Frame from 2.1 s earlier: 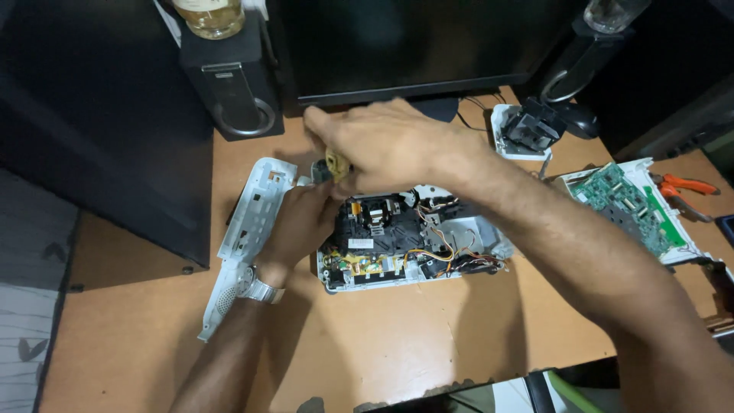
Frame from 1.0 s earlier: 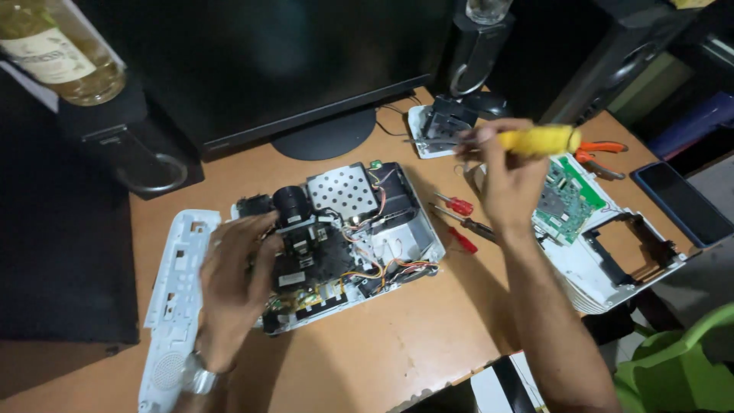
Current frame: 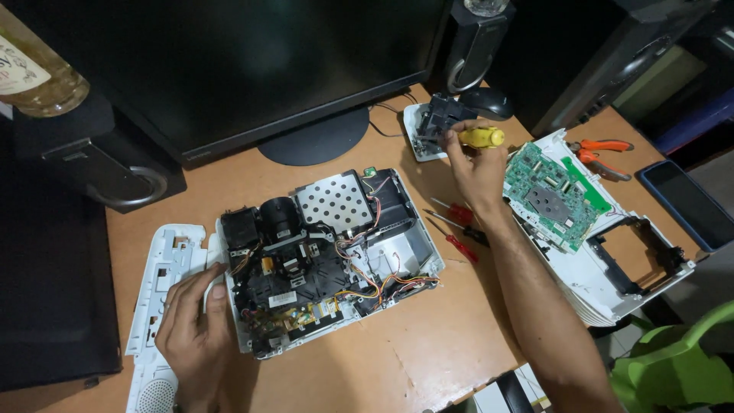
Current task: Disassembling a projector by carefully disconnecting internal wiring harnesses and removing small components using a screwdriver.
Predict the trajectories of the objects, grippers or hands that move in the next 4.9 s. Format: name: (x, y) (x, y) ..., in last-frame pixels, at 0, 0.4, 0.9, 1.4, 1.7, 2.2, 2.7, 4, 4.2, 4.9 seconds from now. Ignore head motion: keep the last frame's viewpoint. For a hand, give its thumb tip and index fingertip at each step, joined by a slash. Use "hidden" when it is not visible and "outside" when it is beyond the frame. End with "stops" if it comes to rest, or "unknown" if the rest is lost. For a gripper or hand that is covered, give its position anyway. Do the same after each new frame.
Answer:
yellow-handled screwdriver: (474, 138) (464, 131) (473, 129) (479, 156) (461, 199) (437, 227) (419, 253) (388, 221) (360, 195) (313, 167)
left hand: (216, 286)/(216, 269) (215, 287)/(216, 270) (217, 288)/(221, 270) (270, 273)/(267, 253) (315, 224)/(307, 195) (305, 225)/(313, 220) (298, 232)/(311, 224) (316, 237)/(316, 228) (315, 241)/(315, 246) (302, 245)/(305, 245)
right hand: (448, 132)/(451, 132) (440, 128)/(441, 129) (447, 123)/(451, 122) (438, 147)/(445, 144) (411, 191)/(414, 187) (385, 227)/(390, 213) (363, 254)/(364, 240) (343, 244)/(348, 216) (312, 235)/(324, 215) (275, 207)/(297, 78)

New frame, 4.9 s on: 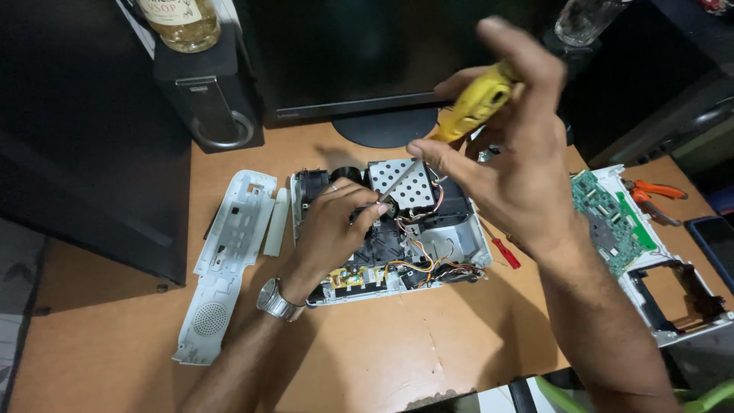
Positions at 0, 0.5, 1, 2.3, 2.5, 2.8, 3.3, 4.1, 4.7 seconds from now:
yellow-handled screwdriver: (464, 115) (469, 115) (468, 123) (412, 138) (410, 141) (407, 141) (410, 151) (407, 147) (411, 145)
left hand: (382, 204)/(379, 208) (386, 212)/(383, 190) (389, 205)/(392, 193) (375, 186)/(392, 196) (365, 189)/(388, 199) (370, 187)/(379, 202) (360, 187)/(385, 201) stops
right hand: (408, 148)/(492, 34) (436, 129)/(481, 57) (445, 133)/(478, 76) (398, 149)/(408, 105) (396, 153)/(403, 109) (392, 155)/(401, 109) (386, 160)/(416, 138) (389, 159)/(408, 135) (393, 158)/(413, 134)

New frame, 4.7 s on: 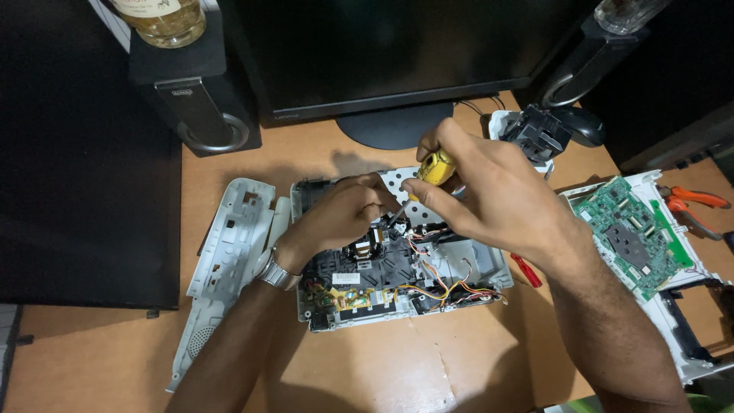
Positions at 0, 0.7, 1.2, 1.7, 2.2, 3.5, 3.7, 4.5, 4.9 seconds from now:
left hand: (370, 205)/(396, 218) (378, 206)/(400, 221) (379, 208)/(364, 225) (400, 220)/(398, 222) (398, 217)/(399, 222) (397, 212)/(403, 220) (395, 213)/(396, 224) (393, 211)/(396, 226) (399, 214)/(379, 236)
right hand: (410, 187)/(435, 158) (412, 199)/(422, 165) (412, 194)/(425, 159) (413, 180)/(433, 155) (408, 179)/(434, 148) (408, 181)/(429, 153) (400, 201)/(444, 164) (399, 175)/(452, 160) (412, 176)/(427, 161)

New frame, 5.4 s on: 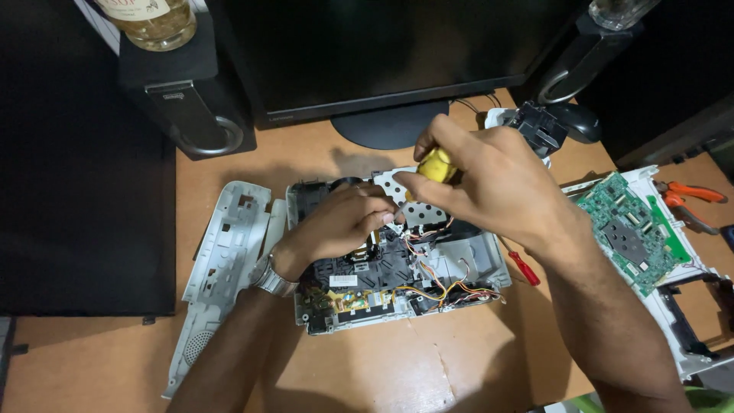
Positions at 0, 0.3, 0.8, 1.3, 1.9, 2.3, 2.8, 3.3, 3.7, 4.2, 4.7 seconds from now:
yellow-handled screwdriver: (432, 170) (435, 172) (428, 171) (437, 174) (444, 184) (448, 199) (460, 215) (462, 216) (471, 216) (482, 232) (478, 240)
left hand: (390, 211)/(400, 226) (393, 217)/(399, 225) (396, 213)/(396, 222) (373, 186)/(362, 161) (377, 231)/(364, 179) (376, 227)/(358, 175) (380, 237)/(352, 170) (379, 236)/(351, 178) (380, 237)/(348, 185) (379, 237)/(352, 181) (379, 236)/(350, 179)
right hand: (401, 180)/(434, 162) (411, 189)/(427, 164) (411, 194)/(424, 156) (422, 193)/(431, 162) (430, 201)/(443, 173) (442, 218)/(453, 191) (457, 235)/(469, 209) (461, 235)/(473, 208) (472, 238)/(484, 204) (480, 255)/(501, 220) (477, 267)/(499, 240)

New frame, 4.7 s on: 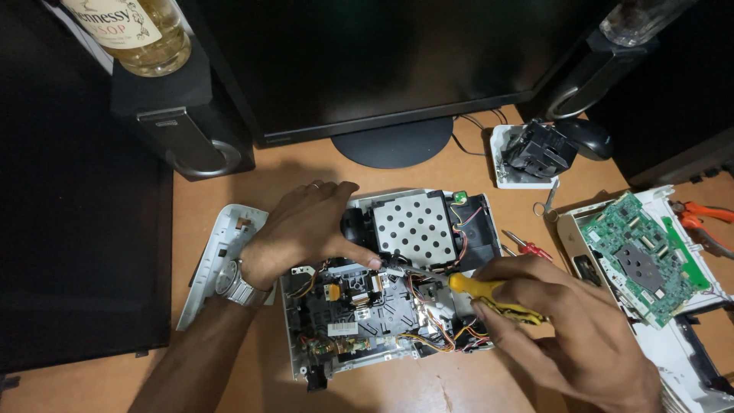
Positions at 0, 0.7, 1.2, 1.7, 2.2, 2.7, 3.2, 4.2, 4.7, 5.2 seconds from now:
yellow-handled screwdriver: (482, 290) (470, 287) (461, 285) (429, 277) (406, 229) (406, 238) (407, 237) (406, 249) (408, 228) (411, 239)
left hand: (378, 268)/(348, 205) (376, 269)/(343, 212) (377, 271)/(344, 212) (372, 267)/(348, 210) (371, 261)/(357, 207) (350, 235)/(347, 222) (389, 254)/(390, 261) (389, 258)/(404, 259) (398, 258)/(403, 259) (392, 260)/(400, 264)
right hand: (481, 318)/(505, 293) (468, 309)/(490, 288) (459, 308)/(481, 286) (422, 291)/(434, 274) (399, 239)/(422, 221) (405, 252)/(424, 218) (378, 263)/(422, 224) (414, 262)/(397, 237) (379, 234)/(400, 212) (374, 273)/(410, 216)

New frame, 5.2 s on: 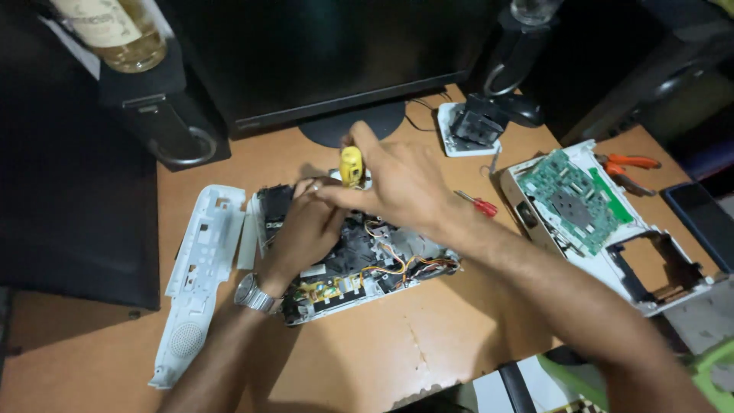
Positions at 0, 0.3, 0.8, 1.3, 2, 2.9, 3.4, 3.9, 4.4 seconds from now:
yellow-handled screwdriver: (351, 168) (445, 173) (567, 159) (536, 154) (531, 153) (532, 153) (534, 153) (533, 154) (549, 155)
left hand: (348, 203)/(357, 209) (393, 200)/(403, 186) (443, 128)/(448, 134) (446, 132)/(452, 136) (443, 129)/(450, 135) (446, 124)/(455, 129) (447, 125)/(456, 128) (454, 128)/(460, 128) (442, 116)/(448, 121)
right hand: (323, 196)/(350, 151) (404, 187)/(402, 182) (537, 142)/(539, 139) (519, 146)/(513, 142) (512, 143)/(509, 137) (511, 144)/(509, 139) (510, 143)/(509, 137) (510, 144)/(508, 138) (522, 142)/(521, 137)

